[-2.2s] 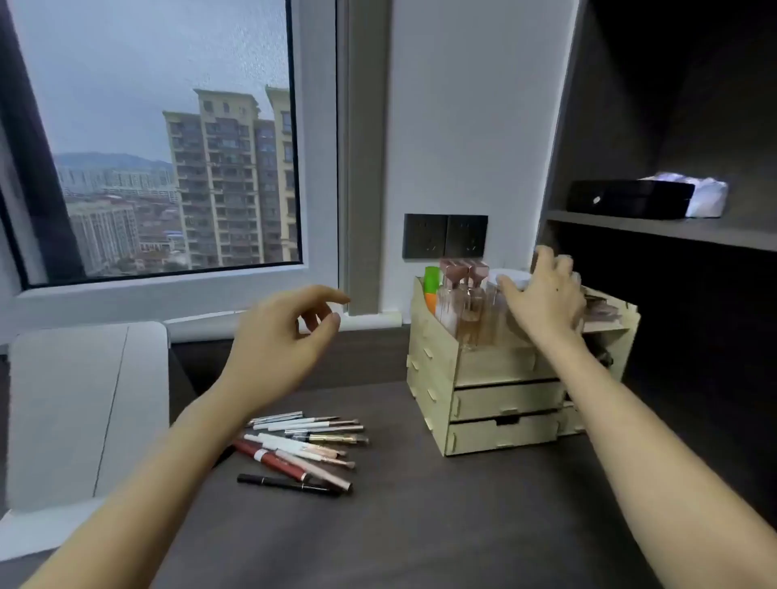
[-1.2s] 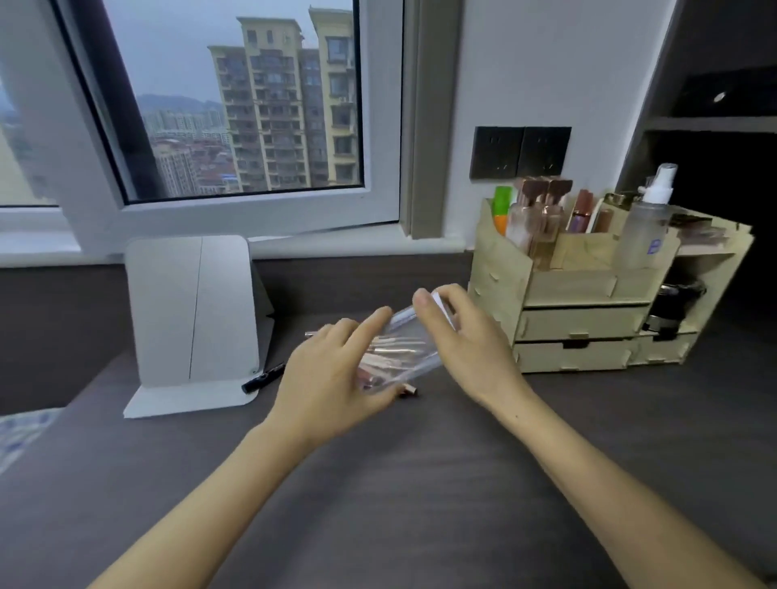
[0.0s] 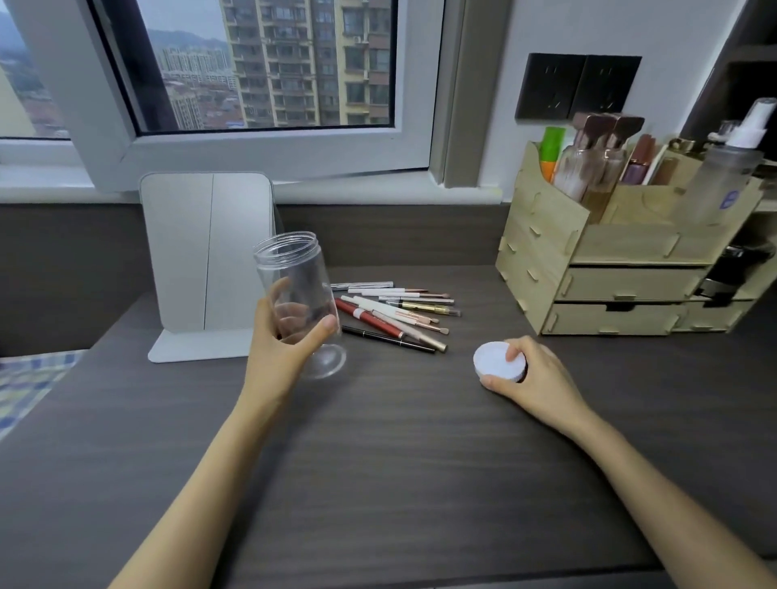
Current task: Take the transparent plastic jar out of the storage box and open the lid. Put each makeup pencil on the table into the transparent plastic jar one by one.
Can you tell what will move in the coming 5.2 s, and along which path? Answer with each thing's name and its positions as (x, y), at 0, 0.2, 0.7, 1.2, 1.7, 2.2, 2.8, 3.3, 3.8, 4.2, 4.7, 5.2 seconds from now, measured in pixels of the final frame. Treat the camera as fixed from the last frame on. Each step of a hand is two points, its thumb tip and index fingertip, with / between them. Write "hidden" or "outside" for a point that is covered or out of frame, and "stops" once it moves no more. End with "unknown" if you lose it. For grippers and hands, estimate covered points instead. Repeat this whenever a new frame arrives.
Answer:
transparent plastic jar: (301, 306) (293, 302) (311, 306) (340, 327) (330, 326) (285, 297) (320, 309) (311, 307) (297, 303) (300, 306) (316, 315) (306, 306)
white round jar lid: (498, 361) (476, 352) stops
pale pink makeup pencil: (410, 330) (410, 330) (403, 327) (440, 274) (343, 337) hidden hidden hidden hidden hidden hidden hidden
slim black makeup pencil: (388, 339) (388, 339) (388, 339) (388, 339) (388, 339) (335, 377) (448, 247) (315, 322) hidden hidden hidden hidden
thick red makeup pencil: (368, 318) (368, 318) (368, 318) (368, 318) (368, 318) (368, 318) (368, 318) (368, 318) (365, 315) (426, 267) (367, 286) (310, 317)
left hand: (337, 320)/(291, 277) (333, 318)/(280, 281) (333, 336)/(286, 289) (336, 359)/(318, 304) (336, 354)/(313, 301) (311, 325)/(260, 288) (325, 334)/(286, 285) (319, 335)/(277, 286) (307, 330)/(266, 282) (311, 333)/(269, 285) (324, 341)/(287, 293) (307, 338)/(272, 287)
right hand: (481, 379)/(506, 361) (466, 340)/(470, 327) (426, 330)/(440, 332) (491, 271)/(488, 275) (372, 320)/(365, 315) (338, 380)/(353, 364) (412, 249)/(429, 245) (352, 285)/(342, 285) (374, 322)/(391, 315) (404, 290)/(401, 295) (357, 290)/(358, 278) (387, 296)/(379, 293)

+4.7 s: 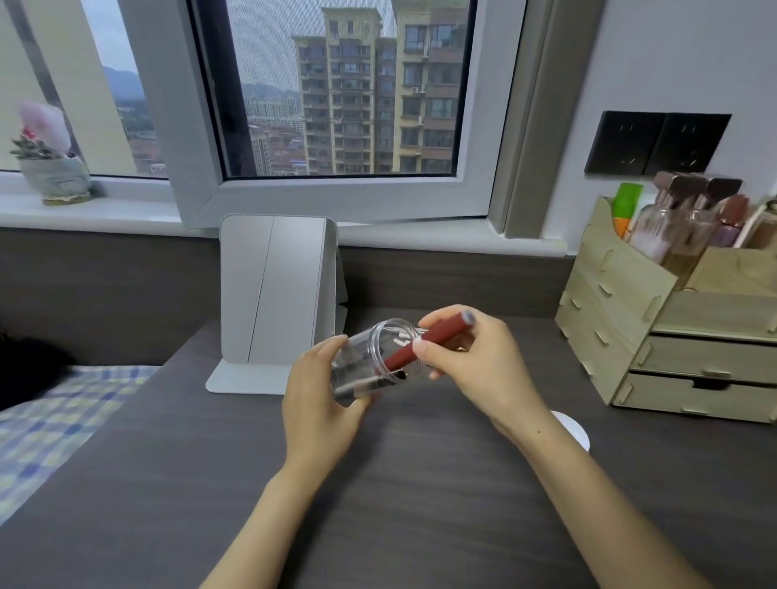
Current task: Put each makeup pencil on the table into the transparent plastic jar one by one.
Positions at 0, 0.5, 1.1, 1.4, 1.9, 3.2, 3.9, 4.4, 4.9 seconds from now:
transparent plastic jar: (368, 361) (359, 351) (322, 338) (334, 341) (379, 367) (362, 357) (382, 374) (365, 355) (364, 357)
thick red makeup pencil: (427, 341) (364, 364) (330, 349) (339, 354) (372, 380) (374, 366) stops
thick black makeup pencil: hidden hidden (346, 374) (434, 350) (424, 363) hidden hidden hidden hidden
white brush with fluffy pink tip: (455, 374) (455, 374) (455, 374) hidden hidden (458, 360) (378, 377) (362, 355) (363, 355)
gold and clear makeup brush: (478, 361) (478, 361) (478, 361) (478, 361) (478, 361) (478, 361) (474, 359) (472, 358) (472, 336)
left hand: (376, 390)/(345, 338) (358, 385)/(330, 331) (334, 363)/(286, 323) (342, 371)/(301, 325) (366, 396)/(353, 340) (355, 391)/(333, 335) (375, 398)/(361, 344) (354, 388)/(336, 334) (354, 392)/(339, 336)
right hand: (417, 344)/(418, 332) (444, 349)/(437, 346) (357, 387)/(360, 380) (433, 350)/(430, 352) (440, 346)/(434, 354) (501, 367)/(494, 373) (406, 366)/(408, 371) (495, 358)/(496, 353) (508, 353)/(503, 353)

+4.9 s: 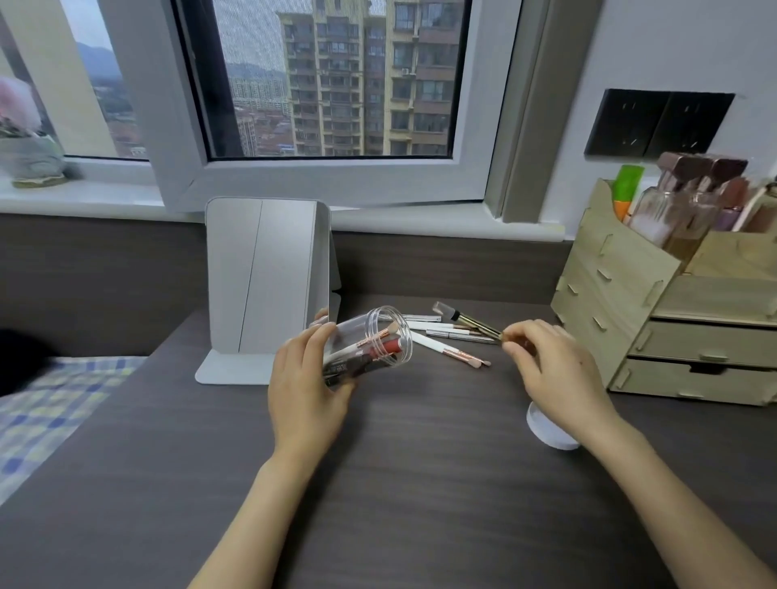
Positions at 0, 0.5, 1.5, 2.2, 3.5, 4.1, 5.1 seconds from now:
transparent plastic jar: (361, 346) (366, 353) (358, 346) (377, 354) (352, 339) (366, 350) (349, 336)
thick red makeup pencil: (370, 352) (370, 351) (370, 349) (389, 359) (367, 342) (380, 358) (363, 339)
gold and clear makeup brush: (471, 323) (383, 349) hidden hidden hidden hidden hidden
white brush with rose-gold ferrule: (459, 336) (459, 338) (459, 339) (443, 341) hidden hidden hidden
white brush with pink tip: (447, 350) (447, 350) (447, 350) (447, 350) (438, 345) (390, 345) hidden
left hand: (351, 382)/(335, 324) (361, 387)/(345, 328) (348, 385)/(332, 327) (364, 386)/(351, 327) (351, 376)/(327, 322) (356, 382)/(340, 326) (351, 368)/(321, 317)
right hand: (508, 340)/(502, 340) (401, 350)/(417, 343) (489, 342)/(488, 340) (467, 346)/(466, 343) (495, 395)/(487, 384) (449, 332)/(439, 329) (428, 301)/(430, 300)

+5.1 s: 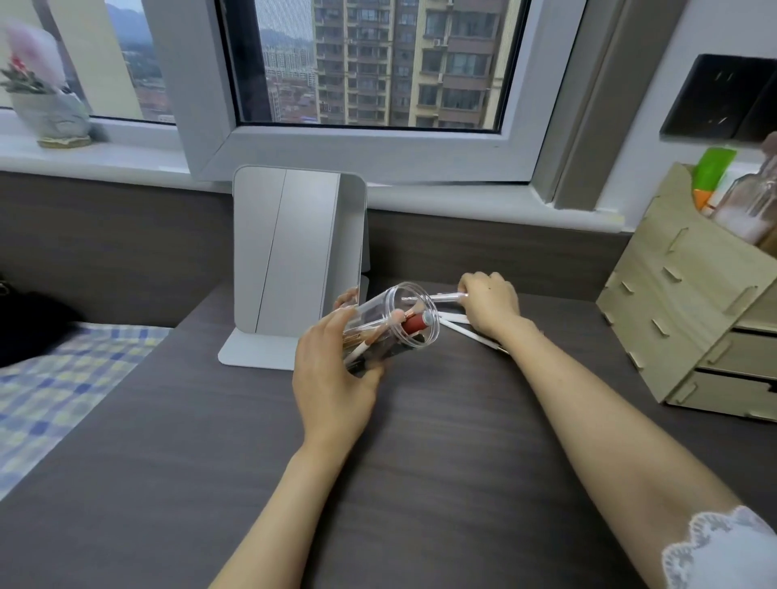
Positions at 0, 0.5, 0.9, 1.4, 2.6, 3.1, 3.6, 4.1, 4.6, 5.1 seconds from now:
transparent plastic jar: (384, 325) (398, 337) (399, 341) (400, 335) (408, 352) (393, 337) (390, 336) (398, 343) (406, 346) (375, 326)
thick red makeup pencil: (398, 330) (415, 340) (416, 340) (417, 340) (426, 360) (411, 340) (406, 340) (418, 348) (426, 352) (396, 325)
silver-white makeup pencil: (435, 298) (478, 302) (404, 334) hidden hidden hidden hidden hidden hidden hidden
thin white makeup brush: (474, 336) (474, 336) (481, 341) (487, 344) (419, 338) hidden hidden hidden hidden hidden
white brush with rose-gold ferrule: (490, 327) (490, 327) (490, 327) (490, 327) hidden (480, 324) (478, 334) (501, 318) (401, 335) hidden
white brush with rose-gold ferrule: hidden hidden hidden hidden hidden (486, 327) (486, 327) (486, 327) (486, 327) (463, 318)
left hand: (383, 360)/(355, 304) (395, 369)/(371, 310) (395, 377)/(377, 314) (385, 368)/(368, 310) (400, 380)/(388, 324) (392, 371)/(367, 315) (387, 368)/(363, 313) (395, 371)/(375, 314) (406, 380)/(384, 325) (388, 361)/(353, 310)
right hand: (464, 290)/(465, 289) (519, 297)/(547, 287) (438, 328)/(434, 324) (514, 357)/(521, 354) (465, 328)/(470, 336) (537, 328)/(535, 324) (529, 339)/(531, 339) (578, 312)/(563, 306) (471, 294)/(464, 297) (502, 323)/(497, 320)

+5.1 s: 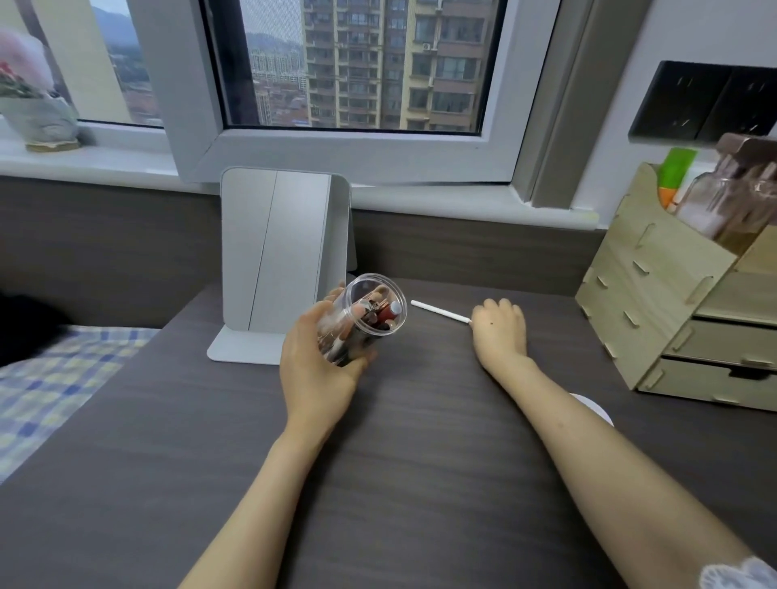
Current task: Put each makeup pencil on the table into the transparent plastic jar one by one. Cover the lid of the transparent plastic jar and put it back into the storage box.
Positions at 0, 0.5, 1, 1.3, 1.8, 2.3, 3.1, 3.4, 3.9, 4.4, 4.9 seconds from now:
transparent plastic jar: (359, 319) (367, 324) (382, 339) (383, 335) (409, 359) (428, 364) (439, 372) (440, 376) (438, 386) (443, 382) (709, 233)
white round jar lid: (592, 412) (592, 412) (592, 412) (592, 412) (592, 412) (581, 417) (486, 328) (469, 329) (455, 337) (463, 326) outside
thick red makeup pencil: (379, 318) (388, 325) (402, 339) (411, 348) (428, 366) (450, 372) (462, 379) (462, 380) (461, 384) (461, 398) hidden
white brush with rose-gold ferrule: (447, 313) (490, 299) (404, 337) (396, 334) hidden hidden hidden hidden hidden hidden hidden
left hand: (372, 354)/(337, 305) (377, 359)/(344, 307) (402, 374)/(373, 315) (408, 374)/(377, 312) (433, 396)/(408, 337) (453, 402)/(421, 343) (463, 412)/(429, 354) (462, 413)/(428, 349) (463, 413)/(429, 347) (466, 410)/(441, 335) (609, 323)/(578, 236)
right hand: (484, 317)/(479, 315) (531, 277)/(524, 291) (429, 317)/(412, 318) (416, 317)/(417, 266) (495, 300)/(503, 264) (536, 409)/(548, 356) (448, 334)/(452, 291) (427, 345)/(425, 292) (409, 346)/(391, 297) (404, 311)/(424, 276) (749, 159)/outside

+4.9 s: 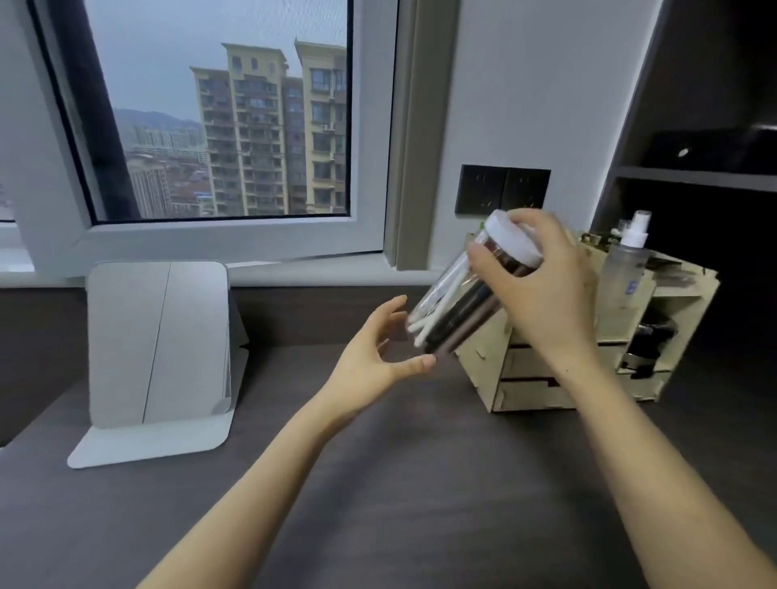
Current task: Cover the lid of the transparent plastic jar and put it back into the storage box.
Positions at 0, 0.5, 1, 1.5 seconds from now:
transparent plastic jar: (467, 291) (568, 255) (570, 252) (586, 248)
white round jar lid: (514, 239) (611, 203) (607, 193) (625, 203)
left hand: (434, 362)/(408, 297) (530, 304)/(514, 277) (527, 302)/(519, 292) (524, 304)/(518, 296)
right hand: (471, 246)/(498, 217) (571, 216)/(600, 191) (573, 203)/(590, 186) (592, 215)/(622, 206)

